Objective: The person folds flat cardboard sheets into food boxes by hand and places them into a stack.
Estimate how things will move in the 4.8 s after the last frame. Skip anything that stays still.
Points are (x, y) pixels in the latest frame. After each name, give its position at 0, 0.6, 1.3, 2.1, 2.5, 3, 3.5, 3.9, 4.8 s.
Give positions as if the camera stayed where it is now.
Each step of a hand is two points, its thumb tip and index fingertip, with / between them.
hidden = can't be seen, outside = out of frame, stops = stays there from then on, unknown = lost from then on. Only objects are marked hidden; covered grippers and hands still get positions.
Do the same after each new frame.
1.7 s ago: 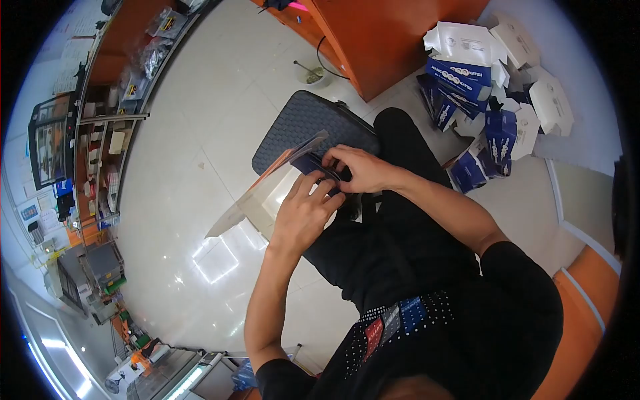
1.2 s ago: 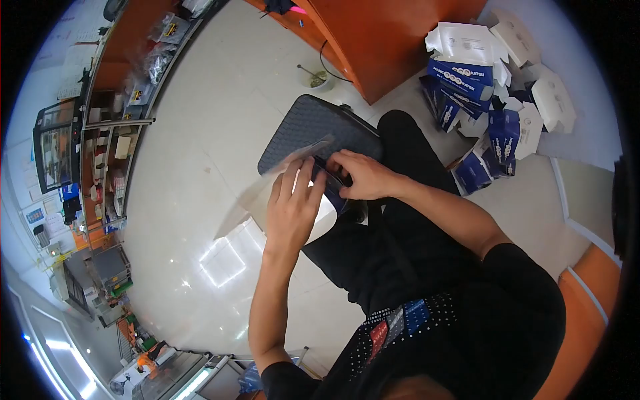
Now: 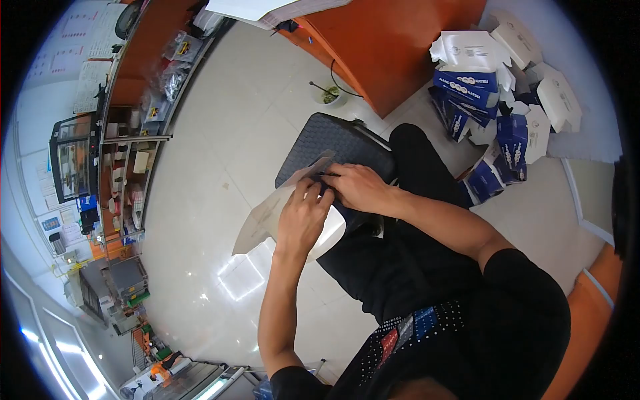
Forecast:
stack of nested cardboard food boxes: (300, 210) (300, 207) (301, 215) (304, 213) (302, 212) (311, 214) (320, 206) (322, 205) (319, 224)
blue and white cardboard food box: (469, 62) (469, 62) (469, 62) (469, 62) (469, 62) (469, 62) (469, 62) (464, 137) (307, 209)
left hand: (322, 202)/(324, 198) (327, 203)/(335, 187) (344, 218)/(344, 209) (294, 232)/(272, 230) (288, 242)/(272, 237) (295, 244)/(280, 239) (300, 235)/(291, 227) (293, 232)/(285, 230) (295, 242)/(288, 232)
right hand: (341, 191)/(327, 180) (339, 190)/(335, 185) (358, 207)/(357, 203) (333, 200)/(346, 191) (342, 190)/(341, 184) (376, 157)/(385, 158) (485, 82)/(492, 72) (519, 179)/(527, 169) (358, 221)/(361, 216)

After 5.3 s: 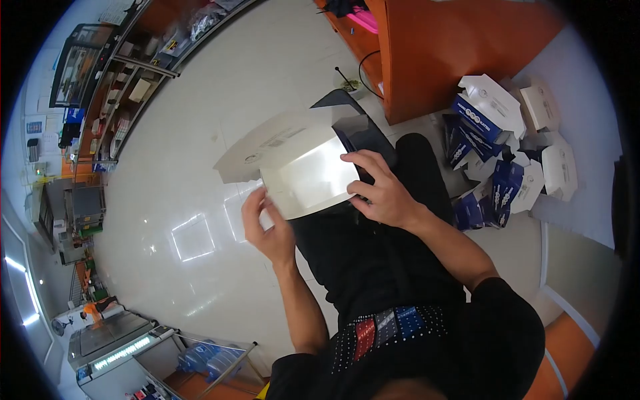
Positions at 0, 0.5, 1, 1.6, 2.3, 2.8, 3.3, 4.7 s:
stack of nested cardboard food boxes: (312, 184) (315, 172) (308, 171) stops
left hand: (272, 200)/(267, 186) (347, 196)/(354, 173) (338, 206)/(356, 184) (336, 202)/(351, 185) (328, 167)/(344, 153) (333, 165)/(341, 162) (340, 160)/(344, 158) (267, 182)/(260, 171)
right hand: (356, 198)/(355, 189) (364, 178)/(360, 149) (355, 166)/(352, 147) (355, 174)/(349, 149) (353, 172)/(351, 148) (351, 159)/(354, 156) (352, 157)/(357, 155) (493, 131)/(501, 125)

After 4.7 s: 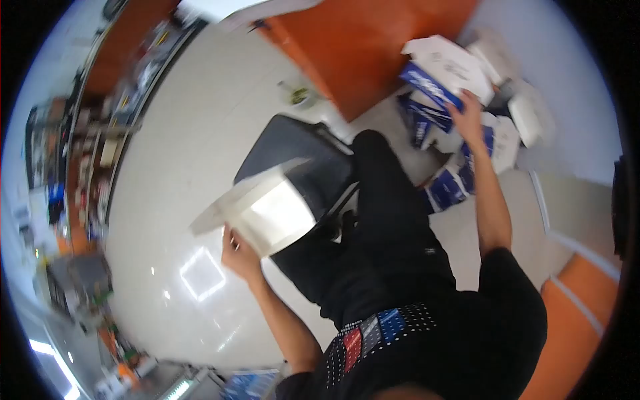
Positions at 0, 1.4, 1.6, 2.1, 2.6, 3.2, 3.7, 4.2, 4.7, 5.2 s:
stack of nested cardboard food boxes: (268, 212) (262, 234) (257, 234) (262, 223) stops
blue and white cardboard food box: (445, 74) (241, 229) (239, 235) (251, 219) (253, 224) (255, 223) (255, 225) (256, 223) (253, 225) (263, 225)
left hand: (234, 231)/(225, 223) (233, 245)/(228, 232) (308, 226)/(284, 197) (298, 242)/(297, 230) (302, 241)/(306, 231) (278, 210)/(281, 195) (282, 214)/(283, 203) (241, 227)/(229, 219) (223, 233)/(222, 230) (225, 238)/(223, 233)
right hand: (448, 107)/(456, 97) (306, 235)/(288, 228) (310, 232)/(291, 205) (301, 204)/(298, 185) (304, 208)/(299, 184) (303, 208)/(299, 187) (296, 198)/(300, 193) (289, 196)/(301, 192) (292, 197)/(297, 193) (298, 191)/(312, 187)

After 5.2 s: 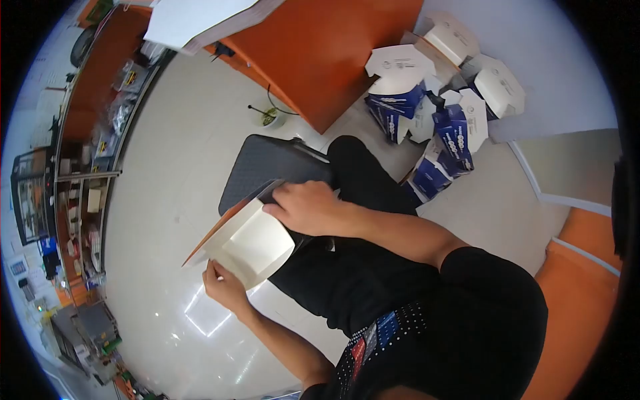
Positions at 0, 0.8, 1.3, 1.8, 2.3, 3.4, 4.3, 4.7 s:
stack of nested cardboard food boxes: (250, 244) (252, 236) (269, 242) (253, 252) (239, 259) (246, 251) stops
blue and white cardboard food box: (398, 80) (421, 79) (240, 249) (234, 244) (220, 256) (233, 247) (236, 248) (237, 251)
left hand: (215, 263)/(213, 259) (217, 261)/(233, 258) (223, 265)/(226, 253) (229, 272)/(225, 260) (281, 262)/(248, 233) (287, 265)/(286, 256) (266, 221)/(263, 230) (264, 225)/(265, 238)
right hand: (277, 202)/(291, 196) (442, 118)/(442, 112) (330, 250)/(327, 248) (292, 246)/(285, 244) (292, 251)/(268, 238) (290, 232)/(275, 207) (287, 229)/(282, 211) (277, 215)/(281, 210)

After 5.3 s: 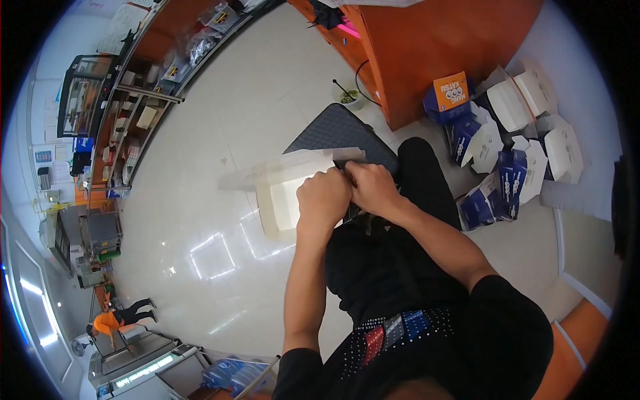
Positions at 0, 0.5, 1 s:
left hand: (342, 176)/(331, 189) (259, 196)/(258, 199) (263, 200)/(263, 206)
right hand: (343, 176)/(352, 178) (337, 181)/(346, 182) (360, 159)/(368, 166)

